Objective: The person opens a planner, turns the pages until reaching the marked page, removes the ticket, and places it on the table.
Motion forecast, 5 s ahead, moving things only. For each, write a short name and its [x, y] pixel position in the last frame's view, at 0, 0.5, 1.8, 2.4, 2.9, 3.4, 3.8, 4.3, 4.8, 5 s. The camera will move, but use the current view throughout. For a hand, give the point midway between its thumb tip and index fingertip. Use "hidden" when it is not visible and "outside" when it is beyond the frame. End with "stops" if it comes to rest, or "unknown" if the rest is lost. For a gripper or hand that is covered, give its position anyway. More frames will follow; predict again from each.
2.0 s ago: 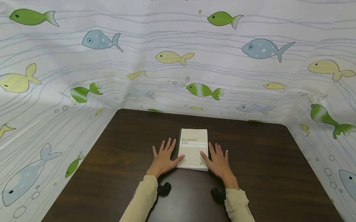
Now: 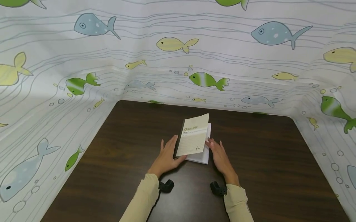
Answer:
cream Gambit notebook: [194, 139] [194, 141] [182, 139] stops
left hand: [179, 147] [173, 145] [178, 153] [182, 157] [181, 154] [179, 150] [176, 146] [156, 141] [172, 144] [182, 153]

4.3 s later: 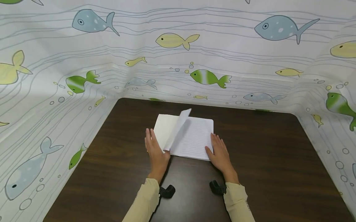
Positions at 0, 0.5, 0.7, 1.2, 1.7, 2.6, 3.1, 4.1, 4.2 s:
left hand: [157, 139] [173, 142] [183, 151] [185, 154] [183, 153] [174, 144] [157, 141] [180, 150] unknown

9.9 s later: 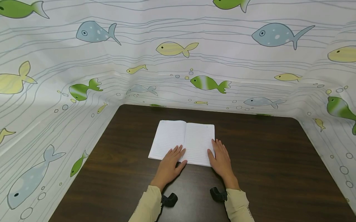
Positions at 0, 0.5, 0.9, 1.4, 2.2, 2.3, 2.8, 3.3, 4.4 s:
yellow paper ticket: hidden hidden hidden hidden [193, 145] [193, 145] [193, 145] [193, 145] [235, 147]
right hand: [208, 147] [209, 147] [207, 148] [210, 143] [210, 144] [210, 145] [207, 148] [205, 143] [246, 147]

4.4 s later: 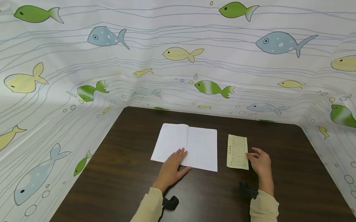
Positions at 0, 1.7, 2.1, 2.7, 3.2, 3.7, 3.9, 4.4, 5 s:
cream Gambit notebook: [186, 146] [186, 146] [186, 146] [186, 146] [185, 147] [186, 147] [192, 147] [200, 151] [199, 150]

